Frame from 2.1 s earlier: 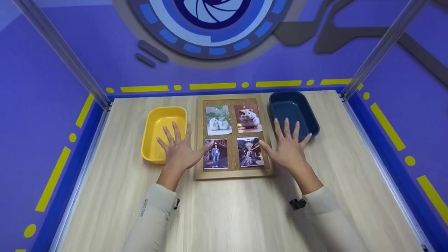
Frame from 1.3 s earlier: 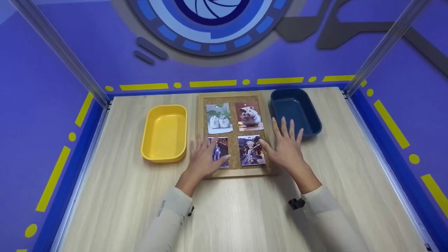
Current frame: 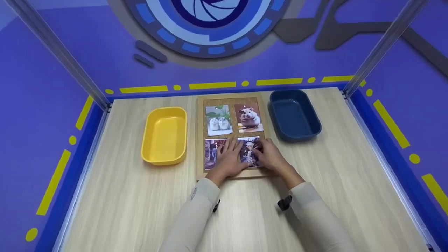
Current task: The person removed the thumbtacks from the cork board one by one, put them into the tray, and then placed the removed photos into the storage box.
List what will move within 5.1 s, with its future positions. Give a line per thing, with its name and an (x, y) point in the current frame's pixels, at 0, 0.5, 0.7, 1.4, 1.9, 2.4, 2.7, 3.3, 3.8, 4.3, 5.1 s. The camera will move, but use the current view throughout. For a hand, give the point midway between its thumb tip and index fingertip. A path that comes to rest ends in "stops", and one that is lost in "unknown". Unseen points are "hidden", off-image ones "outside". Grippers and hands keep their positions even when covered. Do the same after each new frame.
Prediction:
small metal thumbtack: (251, 140) (251, 140) (252, 140) (251, 140) (250, 140) (250, 140) (249, 139) (250, 140) (251, 140) (250, 140) (276, 117)
right hand: (256, 148) (254, 146) (254, 146) (254, 144) (253, 144) (252, 142) (252, 142) (253, 143) (254, 143) (254, 144) (279, 121)

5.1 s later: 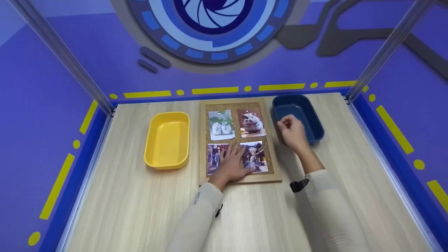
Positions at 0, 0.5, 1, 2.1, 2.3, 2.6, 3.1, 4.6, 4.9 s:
small metal thumbtack: (279, 122) (296, 129) (296, 137) stops
right hand: (282, 127) (299, 132) (304, 137) (301, 136) (297, 130) (288, 123) (272, 145) (262, 159) (262, 160)

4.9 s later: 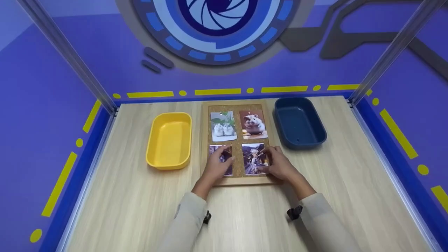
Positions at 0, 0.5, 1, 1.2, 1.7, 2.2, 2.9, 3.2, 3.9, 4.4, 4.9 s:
left hand: (235, 154) (203, 150) (162, 155) (160, 154) (159, 154) (159, 153) (158, 152) (158, 153) (157, 153) (157, 152) (160, 154)

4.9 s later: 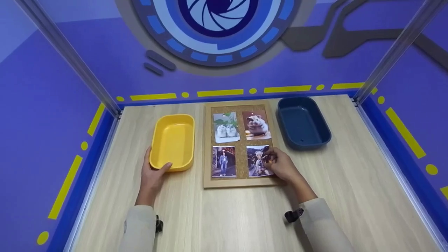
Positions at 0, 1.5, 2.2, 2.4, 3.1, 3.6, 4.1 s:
photo of a light-haired figure in a street: (260, 161) (236, 149) (202, 148) (195, 147) (187, 145) (179, 151) (179, 151)
right hand: (268, 162) (247, 149) (213, 149) (206, 148) (196, 146) stops

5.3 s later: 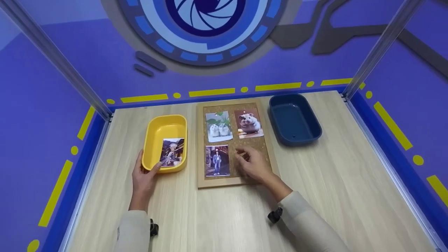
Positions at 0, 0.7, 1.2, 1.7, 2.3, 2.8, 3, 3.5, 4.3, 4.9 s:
left hand: (153, 158) (160, 161) (208, 166) (218, 164) stops
right hand: (238, 155) (239, 159) (238, 161) (237, 162) (227, 160) (220, 156) (219, 153) stops

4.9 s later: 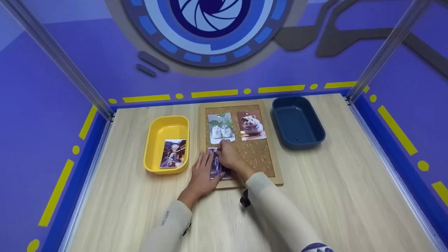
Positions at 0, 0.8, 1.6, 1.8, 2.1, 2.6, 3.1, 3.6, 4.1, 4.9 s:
small metal thumbtack: (218, 150) (219, 150) (218, 150) (218, 150) (218, 150) (218, 150) (218, 150) (218, 150) (219, 150) (258, 133)
right hand: (221, 153) (221, 153) (222, 153) (222, 154) (222, 154) (222, 155) (221, 155) (221, 154) (223, 154) (261, 137)

